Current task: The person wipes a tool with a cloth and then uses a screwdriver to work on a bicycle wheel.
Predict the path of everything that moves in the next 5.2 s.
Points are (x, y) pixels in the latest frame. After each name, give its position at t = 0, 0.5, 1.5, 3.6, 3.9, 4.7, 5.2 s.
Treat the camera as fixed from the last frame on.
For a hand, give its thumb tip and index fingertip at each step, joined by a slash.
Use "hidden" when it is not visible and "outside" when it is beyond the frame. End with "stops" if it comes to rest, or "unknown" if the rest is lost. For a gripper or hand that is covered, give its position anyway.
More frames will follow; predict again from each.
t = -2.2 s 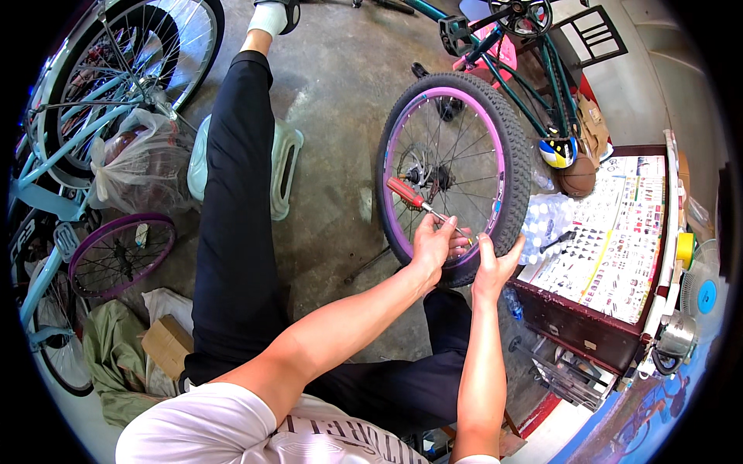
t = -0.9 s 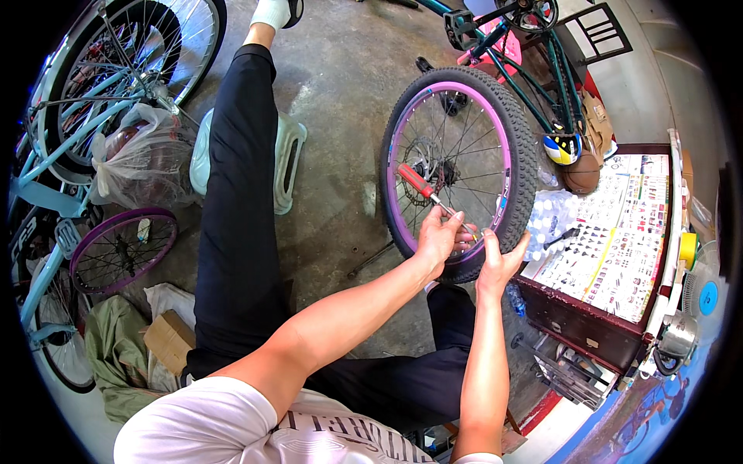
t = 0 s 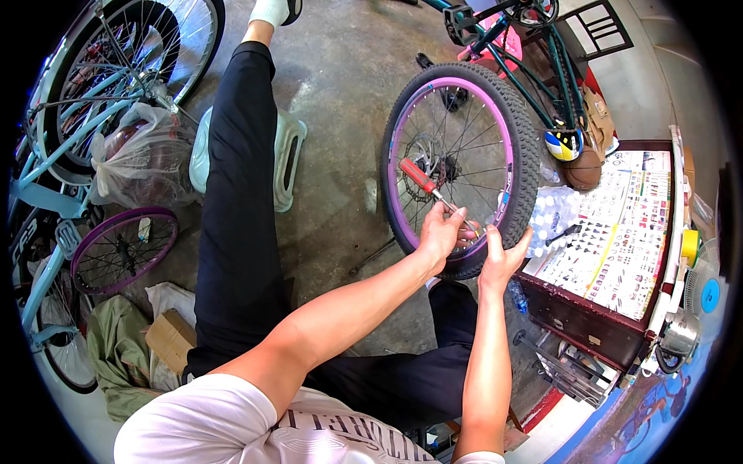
right hand: (493, 226)/(514, 215) (493, 226)/(512, 215) (489, 217)/(507, 212) (495, 205)/(508, 208) stops

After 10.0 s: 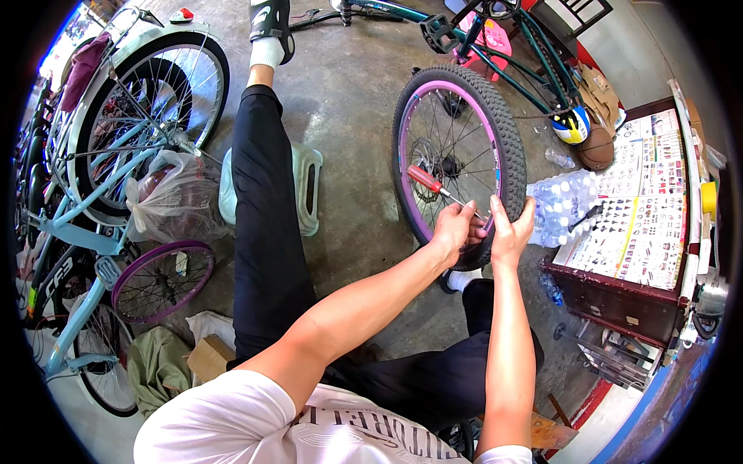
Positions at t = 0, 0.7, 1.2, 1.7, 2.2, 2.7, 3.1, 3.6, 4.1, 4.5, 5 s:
red-handled screwdriver: (442, 191) (441, 191) (438, 189) (433, 188) (428, 188) (433, 189) (437, 190) (442, 196) (447, 200) stops
left hand: (472, 202)/(475, 214) (471, 201)/(474, 213) (468, 199)/(472, 210) (464, 196)/(467, 207) (458, 197)/(460, 208) (463, 199)/(466, 211) (470, 202)/(472, 211) (475, 206)/(477, 212) stops
right hand: (496, 197)/(511, 201) (502, 194)/(510, 195) (503, 191)/(508, 186) (498, 189)/(501, 183) (492, 191)/(493, 187) (496, 196)/(497, 189) (502, 198)/(506, 186) (514, 202)/(512, 196) (522, 204)/(514, 201) stops

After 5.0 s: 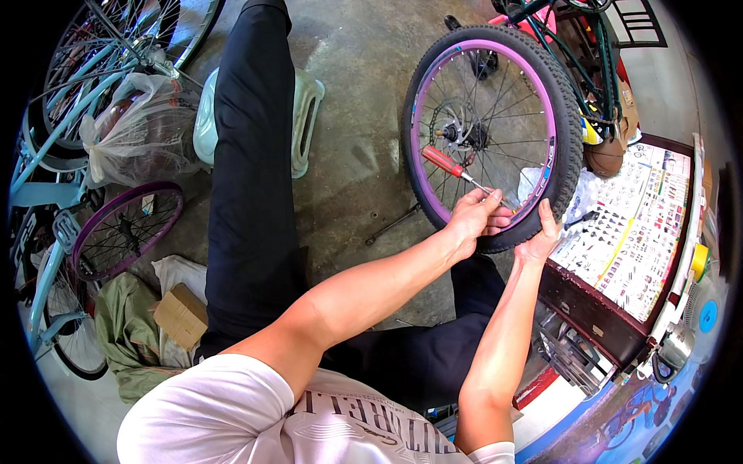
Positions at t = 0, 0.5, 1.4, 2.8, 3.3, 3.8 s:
red-handled screwdriver: (464, 175) (464, 174) (454, 175) (398, 130) (358, 58) (354, 57)
left hand: (498, 190)/(500, 198) (500, 192)/(502, 200) (489, 192)/(491, 201) (410, 161)/(409, 163) (383, 80)/(381, 86) (381, 79)/(382, 84)
right hand: (547, 200)/(536, 194) (541, 199)/(538, 191) (528, 199)/(525, 186) (577, 112)/(592, 116) (547, 107)/(581, 116) (559, 183)/(585, 173)

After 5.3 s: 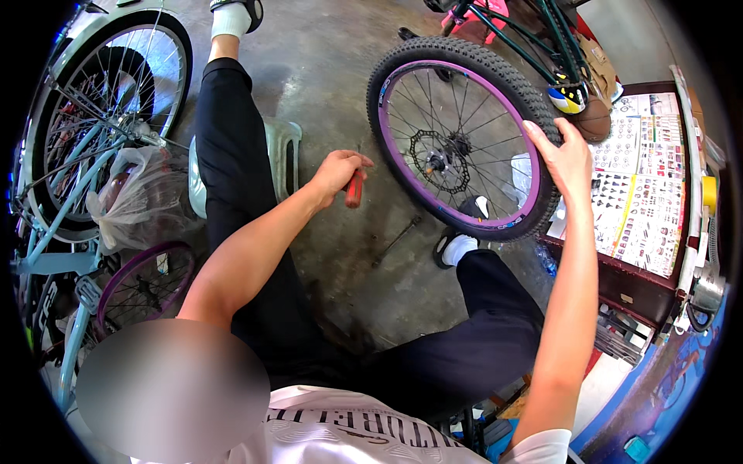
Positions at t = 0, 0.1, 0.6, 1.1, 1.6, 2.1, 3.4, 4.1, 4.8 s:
red-handled screwdriver: (356, 174) (354, 175) (355, 162) (365, 179) (383, 184) (406, 210) (420, 208) stops
purple-rimmed bicycle wheel with knobby tire: (463, 139) (460, 136) (443, 140) (436, 142) (444, 135) (457, 137) stops
left hand: (358, 162)/(369, 164) (358, 166)/(368, 169) (355, 154)/(368, 153) (366, 163)/(375, 158) (384, 190)/(394, 186) (420, 209)/(428, 215) (441, 220)/(440, 222) stops
right hand: (528, 127)/(555, 121) (512, 111)/(544, 96) (478, 114)/(517, 104) (467, 151)/(478, 141) (480, 123)/(492, 120) (492, 114)/(501, 114) (495, 112)/(501, 113) stops

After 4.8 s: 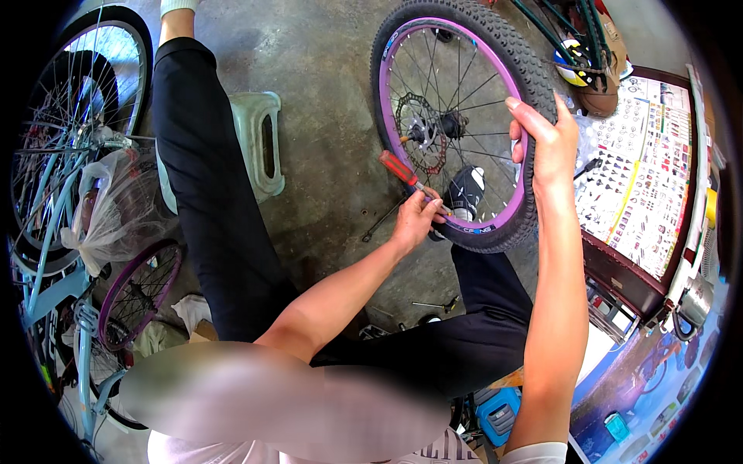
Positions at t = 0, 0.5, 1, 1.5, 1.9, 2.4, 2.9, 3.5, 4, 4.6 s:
right hand: (513, 101)/(518, 95) (510, 108)/(527, 99) (501, 103)/(515, 94) (509, 100)/(529, 88) (507, 99)/(513, 99) (507, 98)/(512, 100) (505, 99)/(529, 87) stops

